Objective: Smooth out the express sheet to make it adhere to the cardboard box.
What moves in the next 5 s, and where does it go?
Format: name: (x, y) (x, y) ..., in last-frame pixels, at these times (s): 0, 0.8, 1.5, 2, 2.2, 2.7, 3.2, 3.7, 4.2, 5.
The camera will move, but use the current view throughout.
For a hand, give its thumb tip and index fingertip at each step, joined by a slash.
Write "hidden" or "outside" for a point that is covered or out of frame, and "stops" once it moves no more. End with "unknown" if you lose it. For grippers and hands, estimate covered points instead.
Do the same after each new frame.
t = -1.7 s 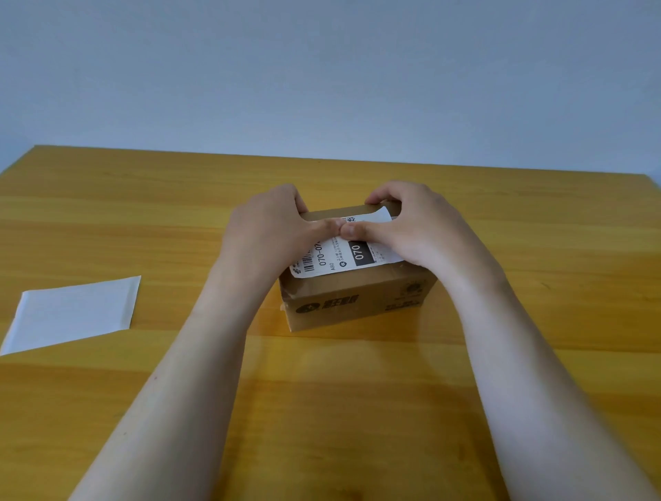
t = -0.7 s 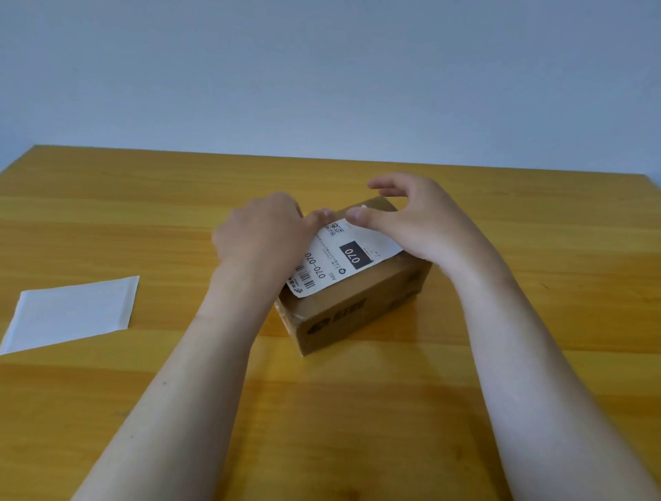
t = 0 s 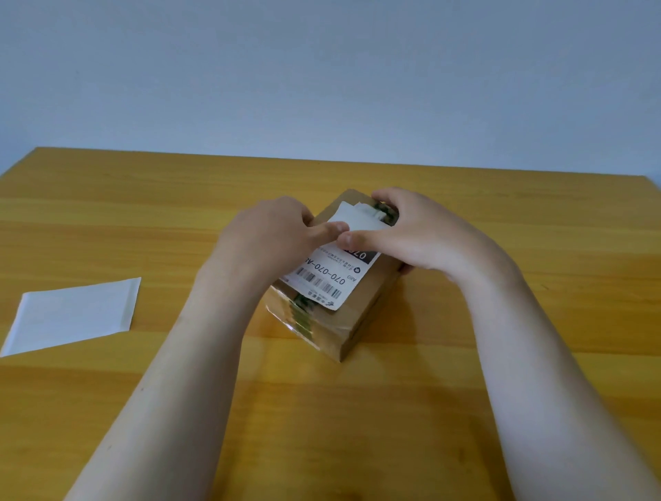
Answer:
cardboard box with shipping label: (339, 271) (347, 278) (348, 294) (349, 296) (360, 282) (363, 276) (363, 276) (365, 289) (365, 290) (363, 274)
left hand: (342, 219)/(315, 238) (349, 230)/(328, 257) (341, 220)/(305, 256) (336, 212)/(309, 257) (322, 207)/(310, 233) (363, 251)/(327, 202) (351, 234)/(324, 203) (346, 220)/(325, 212) (346, 217)/(332, 214) (368, 254)/(333, 194)
right hand: (334, 236)/(365, 191) (337, 245)/(362, 204) (334, 238)/(373, 226) (339, 220)/(370, 225) (350, 196)/(359, 184) (353, 278)/(361, 191) (341, 244)/(359, 193) (347, 230)/(371, 209) (349, 218)/(376, 214) (348, 285)/(360, 188)

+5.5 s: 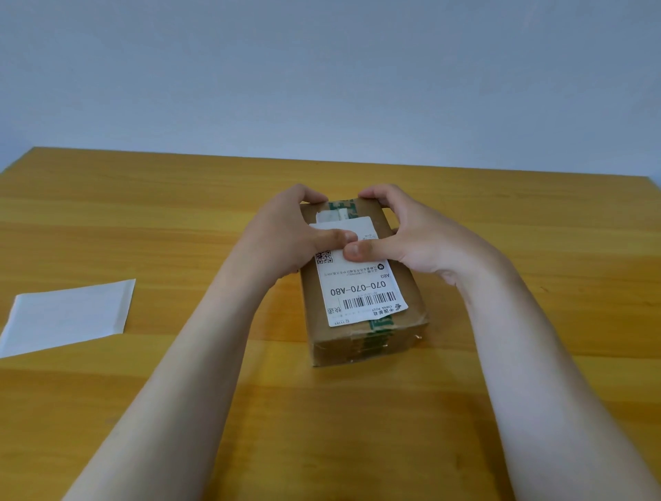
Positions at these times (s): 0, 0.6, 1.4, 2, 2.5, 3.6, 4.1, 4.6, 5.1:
cardboard box with shipping label: (359, 279) (358, 300) (349, 273) (351, 276) (354, 291) (343, 270) (345, 272) (346, 280) (352, 278)
left hand: (353, 233)/(326, 199) (345, 230)/(312, 226) (349, 245)/(303, 186) (347, 238)/(310, 213) (345, 222)/(307, 219) (351, 228)/(295, 189) (345, 224)/(314, 197) (329, 214)/(308, 213) (327, 206)/(321, 210)
right hand: (341, 252)/(355, 195) (336, 237)/(345, 210) (335, 263)/(330, 223) (335, 258)/(360, 245) (330, 242)/(374, 250) (342, 239)/(357, 215) (339, 243)/(357, 223) (339, 228)/(361, 238) (350, 218)/(363, 234)

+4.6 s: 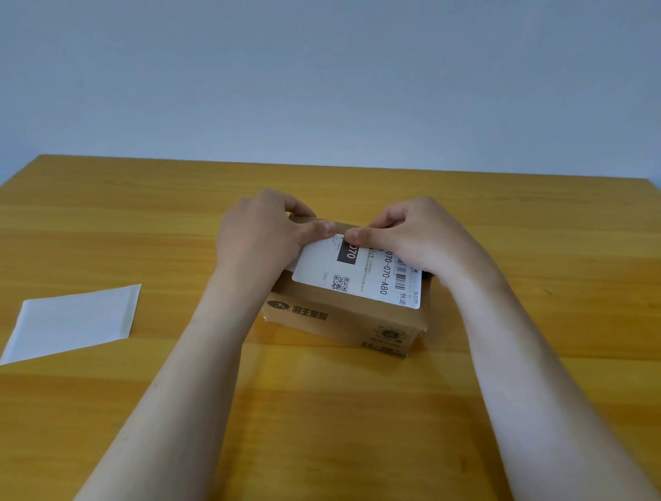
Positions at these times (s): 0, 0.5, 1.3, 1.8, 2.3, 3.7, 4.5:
cardboard box with shipping label: (349, 283) (355, 281) (358, 272) (349, 279) (347, 282) (359, 292) (358, 321)
left hand: (332, 218)/(311, 217) (330, 210)/(324, 214) (332, 215)/(315, 205) (360, 243)/(333, 263) (360, 231)/(311, 266) (362, 250)/(338, 231) (353, 233)/(323, 245)
right hand: (342, 232)/(364, 242) (353, 222)/(366, 238) (357, 220)/(389, 199) (354, 239)/(365, 208) (347, 237)/(372, 223) (348, 239)/(363, 216) (344, 225)/(390, 235)

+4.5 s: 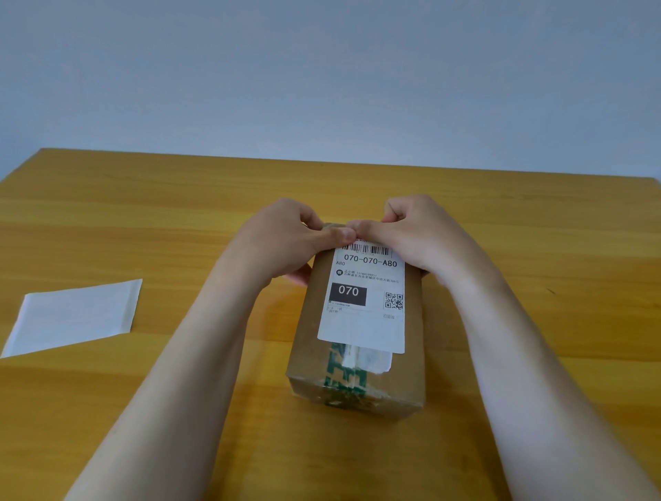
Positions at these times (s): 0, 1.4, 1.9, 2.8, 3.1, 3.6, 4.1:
cardboard box with shipping label: (359, 318) (370, 269) (370, 272) (374, 285) (367, 310) (365, 347) (366, 346)
left hand: (355, 230)/(325, 242) (366, 222)/(319, 176) (357, 218)/(333, 190) (329, 195)/(336, 208) (369, 260)/(340, 233) (360, 287)/(322, 250) (342, 244)/(327, 257)
right hand: (347, 221)/(393, 232) (354, 241)/(373, 186) (356, 227)/(377, 193) (394, 199)/(388, 216) (370, 264)/(389, 222) (364, 285)/(393, 256) (386, 249)/(393, 264)

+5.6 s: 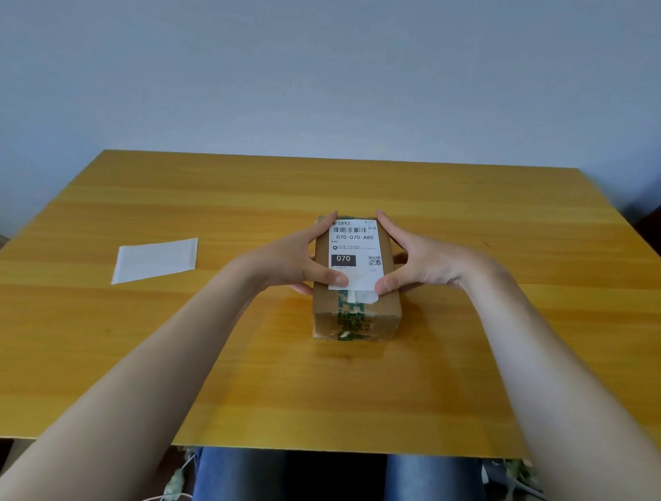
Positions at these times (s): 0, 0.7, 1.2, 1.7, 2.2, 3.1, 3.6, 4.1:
left hand: (345, 282)/(337, 214) (353, 239)/(337, 207) (353, 254)/(339, 209) (337, 286)/(336, 216) (331, 293)/(333, 214) (358, 246)/(359, 241) (365, 262)/(362, 231) (349, 273)/(348, 221)
right hand: (374, 293)/(378, 214) (354, 242)/(380, 219) (353, 257)/(380, 218) (364, 286)/(378, 215) (374, 297)/(378, 215) (360, 246)/(360, 241) (357, 255)/(354, 227) (364, 275)/(358, 224)

